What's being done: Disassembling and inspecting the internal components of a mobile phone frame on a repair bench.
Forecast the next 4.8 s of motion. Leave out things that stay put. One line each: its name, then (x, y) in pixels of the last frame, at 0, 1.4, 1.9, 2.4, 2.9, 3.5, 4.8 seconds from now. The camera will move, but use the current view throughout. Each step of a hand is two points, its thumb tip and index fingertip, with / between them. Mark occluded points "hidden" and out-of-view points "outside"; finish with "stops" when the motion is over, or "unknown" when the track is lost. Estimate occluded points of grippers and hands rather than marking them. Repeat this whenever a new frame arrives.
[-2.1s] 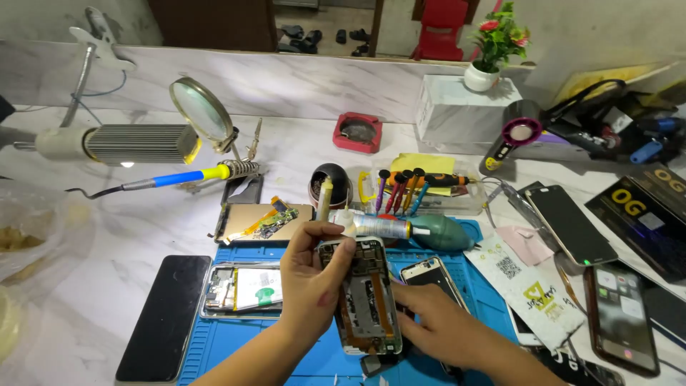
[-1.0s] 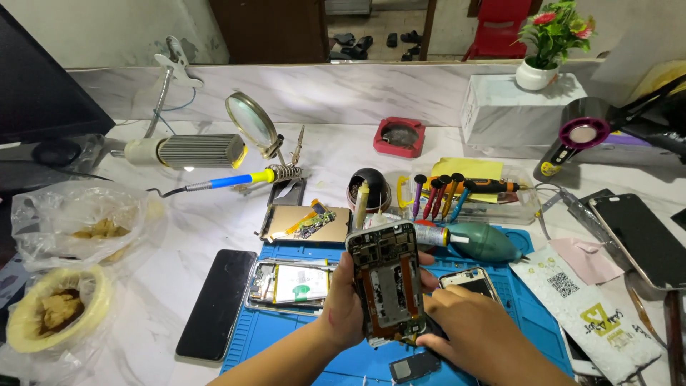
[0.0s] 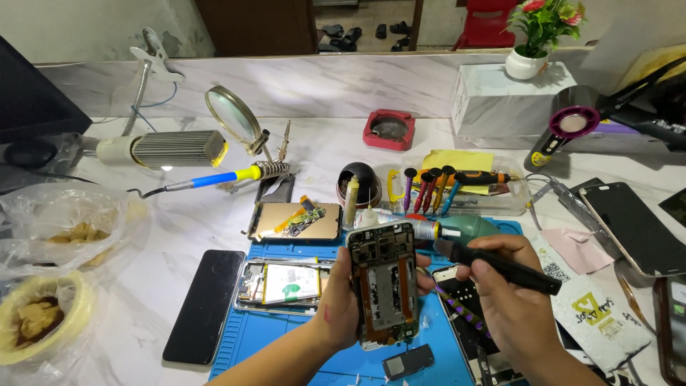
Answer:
opened phone frame with orange flex cables: (385, 285) (401, 306) (402, 307) stops
black-handled scraper tool: (498, 265) (476, 292) (467, 299) (484, 302) (470, 305) (486, 301) (487, 304)
left hand: (339, 248)/(426, 259) (367, 262)/(434, 281) (373, 271)/(437, 298) (363, 263)/(427, 269) (372, 269)/(435, 279) (364, 264)/(430, 273) (366, 268)/(432, 276)
right hand: (481, 266)/(484, 251) (454, 289)/(448, 278) (444, 297)/(441, 287) (459, 295)/(457, 286) (448, 298)/(445, 291) (466, 297)/(465, 288) (464, 298)/(462, 292)

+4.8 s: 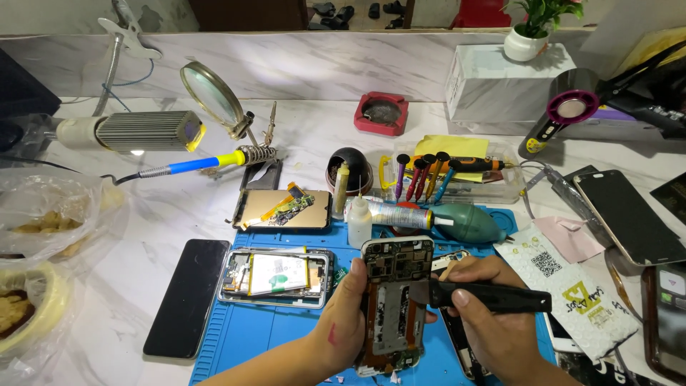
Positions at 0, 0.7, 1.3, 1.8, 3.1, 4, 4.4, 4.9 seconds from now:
opened phone frame with orange flex cables: (394, 306) (395, 306) (389, 298) (388, 298) (393, 303) (391, 292) (400, 299) (404, 302)
black-handled scraper tool: (482, 296) (468, 295) (479, 288) (473, 287) (475, 300) (488, 272) (493, 299) (501, 305)
left hand: (357, 260)/(426, 268) (361, 260)/(420, 267) (353, 246)/(420, 253) (355, 248)/(419, 257) (367, 252)/(429, 273) (364, 247)/(404, 241) (379, 254)/(427, 269) (381, 253)/(439, 267)
right hand: (459, 290)/(457, 284) (444, 291)/(440, 285) (455, 283)/(454, 275) (448, 282)/(447, 276) (452, 289)/(446, 281) (479, 274)/(473, 251) (468, 287)/(466, 279) (478, 292)/(473, 283)

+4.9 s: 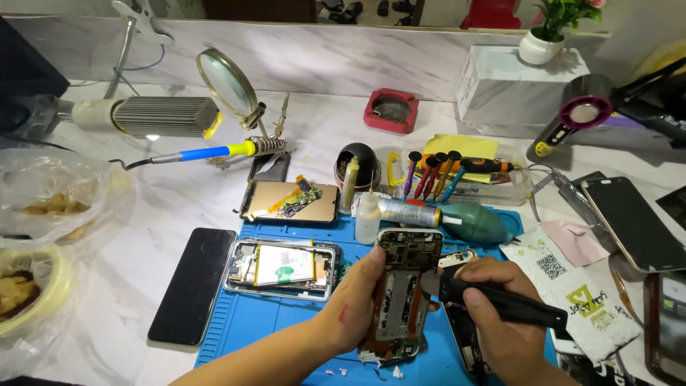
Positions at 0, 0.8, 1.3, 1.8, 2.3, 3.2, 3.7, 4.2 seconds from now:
opened phone frame with orange flex cables: (401, 295) (410, 298) (407, 300) (416, 305) (412, 307) (406, 311) (400, 308) (402, 300)
black-handled scraper tool: (495, 301) (487, 298) (481, 285) (503, 289) (491, 291) (475, 270) (443, 289) (440, 293)
left hand: (380, 246)/(436, 262) (395, 257)/(437, 269) (393, 249)/(431, 262) (400, 253)/(447, 269) (409, 252)/(446, 295) (417, 258)/(444, 288) (413, 256)/(431, 294) (407, 249)/(423, 293)
right hand: (473, 288)/(469, 279) (456, 288)/(453, 281) (455, 280)/(450, 276) (474, 281)/(472, 281) (458, 287)/(455, 280) (448, 285)/(467, 263) (421, 306)/(443, 285) (417, 312)/(442, 287)

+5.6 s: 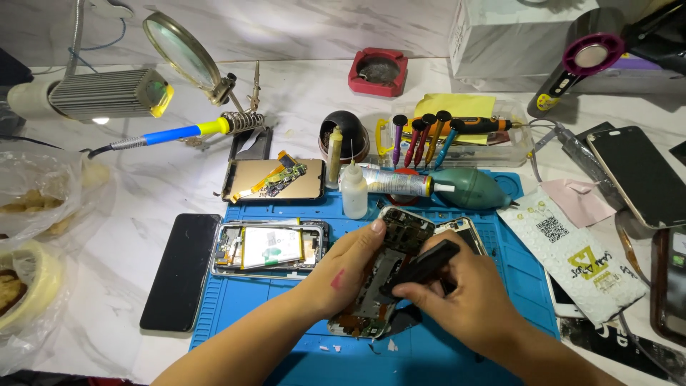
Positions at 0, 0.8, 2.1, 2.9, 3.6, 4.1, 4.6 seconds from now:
black-handled scraper tool: (421, 268) (420, 265) (441, 254) (418, 269) (413, 276) (415, 278) (433, 260)
left hand: (381, 221)/(403, 260) (375, 217)/(414, 240) (366, 211)/(408, 231) (370, 215)/(406, 247) (374, 214)/(417, 239) (373, 218)/(408, 248) (366, 212)/(411, 240)
right hand: (397, 288)/(425, 274) (397, 287)/(420, 271) (417, 272)/(444, 254) (393, 294)/(416, 273) (394, 297)/(412, 282) (392, 297)/(409, 279) (407, 279)/(427, 264)

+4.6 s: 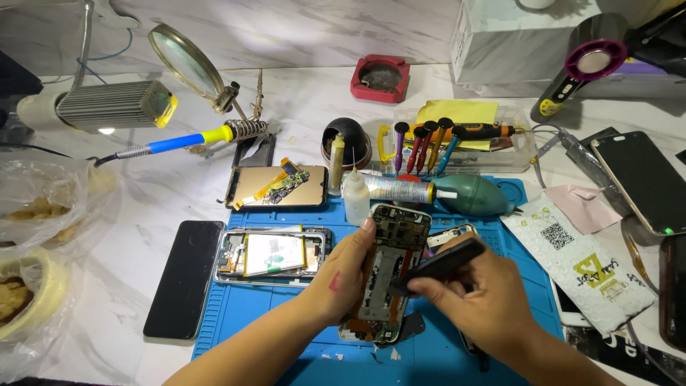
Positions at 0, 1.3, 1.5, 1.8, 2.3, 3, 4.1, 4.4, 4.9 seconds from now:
opened phone frame with orange flex cables: (386, 274) (345, 235) (347, 237) (351, 241) (359, 246) (363, 249) (366, 255) stops
black-handled scraper tool: (437, 266) (432, 302) (418, 314) (411, 318) (405, 324) (448, 306) (444, 253) stops
left hand: (370, 217)/(416, 245) (291, 211)/(365, 194) (293, 214)/(367, 194) (298, 223)/(371, 197) (311, 227)/(379, 206) (315, 224)/(380, 204) (318, 227)/(391, 213) (320, 227)/(385, 207) (322, 231)/(388, 214)
right hand: (412, 285)/(432, 270) (413, 293)/(404, 275) (406, 306)/(395, 286) (396, 306)/(384, 263) (394, 313)/(398, 307) (420, 286)/(432, 276) (418, 269)/(423, 255) stops

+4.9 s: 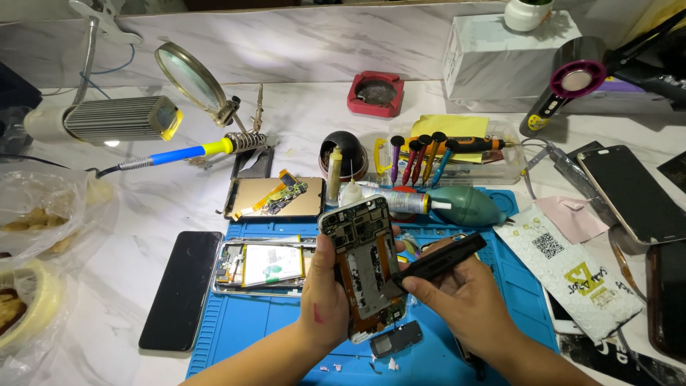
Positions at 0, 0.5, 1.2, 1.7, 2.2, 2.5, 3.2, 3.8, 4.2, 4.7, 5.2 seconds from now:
opened phone frame with orange flex cables: (363, 267) (369, 269) (368, 269) (363, 266) (367, 268) (369, 270) (402, 281) (406, 283) (407, 280) (404, 279) (401, 274)
black-handled scraper tool: (435, 263) (437, 265) (433, 268) (440, 263) (436, 263) (432, 262) (440, 253) (427, 283) (411, 292) (415, 305) (410, 301)
left hand: (320, 240)/(384, 224) (325, 242)/(394, 227) (328, 241)/(387, 226) (320, 236)/(389, 226) (325, 238)/(389, 224) (328, 240)/(390, 226) (377, 240)/(421, 243) (376, 256)/(416, 298) (377, 252)/(405, 297) (376, 251)/(398, 301) (371, 240)/(400, 286)
right hand: (409, 280)/(414, 266) (416, 282)/(422, 264) (403, 287)/(406, 274) (414, 279)/(420, 270) (410, 283)/(420, 261) (409, 281)/(417, 263) (419, 268)/(430, 248) (402, 295)/(419, 284) (393, 296)/(411, 291) (392, 299)/(414, 303) (394, 294)/(410, 300)

